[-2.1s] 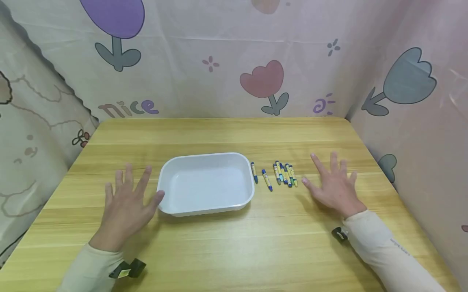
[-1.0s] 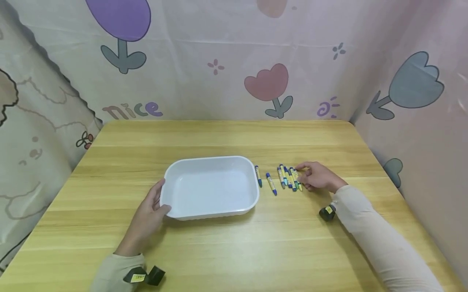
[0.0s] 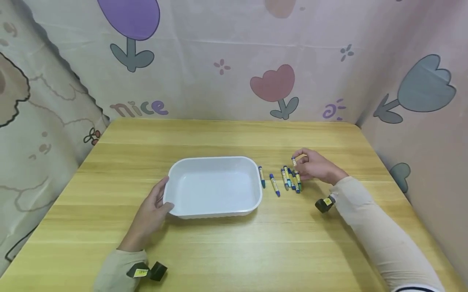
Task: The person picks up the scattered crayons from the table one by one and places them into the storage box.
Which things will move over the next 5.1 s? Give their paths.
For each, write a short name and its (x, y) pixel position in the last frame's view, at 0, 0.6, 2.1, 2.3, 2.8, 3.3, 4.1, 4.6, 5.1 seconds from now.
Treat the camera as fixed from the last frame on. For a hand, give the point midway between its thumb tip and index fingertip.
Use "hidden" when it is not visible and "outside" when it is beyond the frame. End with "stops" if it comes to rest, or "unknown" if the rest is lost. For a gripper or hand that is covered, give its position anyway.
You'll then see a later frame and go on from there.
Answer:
crayon with yellow-green tip: (296, 168) (279, 162) (243, 160) (238, 163) (226, 171) (220, 183) (225, 189) stops
right hand: (291, 163) (273, 156) (232, 156) (226, 158) (212, 168) (210, 182) (216, 189) (215, 185) (221, 165)

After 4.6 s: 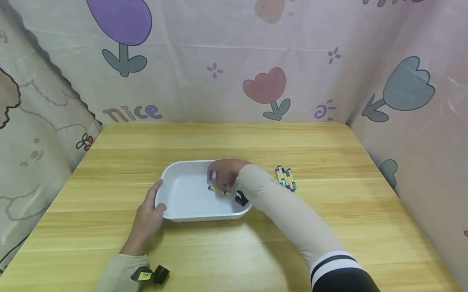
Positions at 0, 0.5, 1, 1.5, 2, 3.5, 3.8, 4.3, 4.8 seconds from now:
crayon with green tip: (292, 179) (292, 179) (292, 179) (292, 179) (293, 178) (277, 165) (271, 162) (259, 159) (244, 159)
right hand: (210, 187) (216, 167) (258, 160) (284, 168) (288, 175) (269, 161) (262, 159) (250, 156) (235, 155)

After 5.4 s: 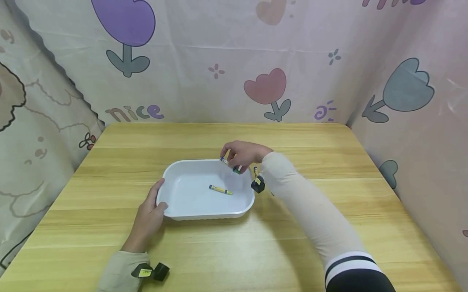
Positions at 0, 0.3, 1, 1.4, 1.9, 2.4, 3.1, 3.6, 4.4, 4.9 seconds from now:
crayon with green tip: (230, 165) (225, 171) (223, 183) (222, 186) stops
right hand: (218, 163) (213, 169) (211, 183) (212, 186) (212, 188) (210, 180) (241, 154) (268, 157) (285, 177) (285, 174)

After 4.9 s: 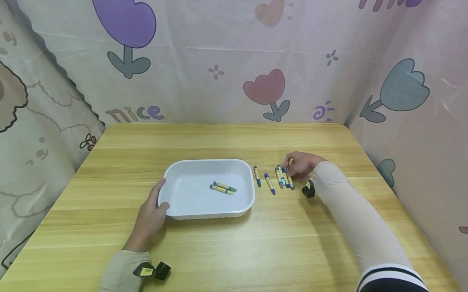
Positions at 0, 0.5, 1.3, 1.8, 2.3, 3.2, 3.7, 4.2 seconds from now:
crayon with gray-blue tip: (290, 179) (285, 168) (261, 164) (247, 164) (234, 169) (219, 185) (219, 189) (219, 194)
right hand: (284, 173) (275, 162) (248, 157) (234, 159) (221, 166) (206, 184) (206, 190) (208, 189)

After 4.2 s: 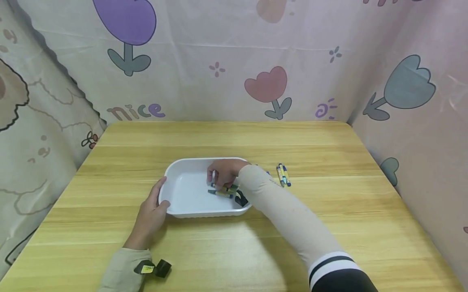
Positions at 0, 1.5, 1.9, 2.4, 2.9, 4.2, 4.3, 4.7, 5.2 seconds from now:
crayon with gray-blue tip: (219, 193) (212, 208) stops
crayon with dark blue tip: (287, 176) (287, 176) (287, 176) (286, 177) (290, 173) (245, 163) (242, 163) (231, 169) (223, 176)
right hand: (208, 188) (261, 156) (278, 166) (282, 172) (283, 167) (232, 158) (229, 159) (217, 165) (209, 174)

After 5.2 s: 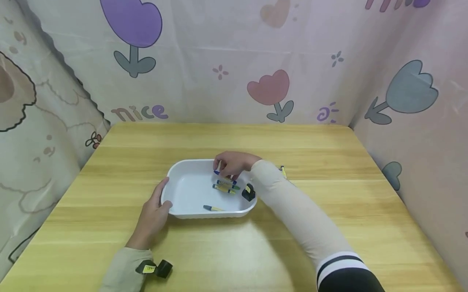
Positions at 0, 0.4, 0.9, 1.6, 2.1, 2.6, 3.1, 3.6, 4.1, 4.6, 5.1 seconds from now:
crayon with dark blue tip: (225, 178) (222, 186) (223, 190) (223, 194) stops
crayon with light blue tip: (284, 172) (284, 172) (284, 172) (284, 172) (284, 172) (284, 172) (284, 172) (284, 172) (285, 176) (286, 171) (276, 165)
right hand: (211, 175) (209, 185) (210, 191) (209, 185) (219, 167) (247, 159) (268, 160) (278, 170) (279, 172) (277, 164) (266, 158)

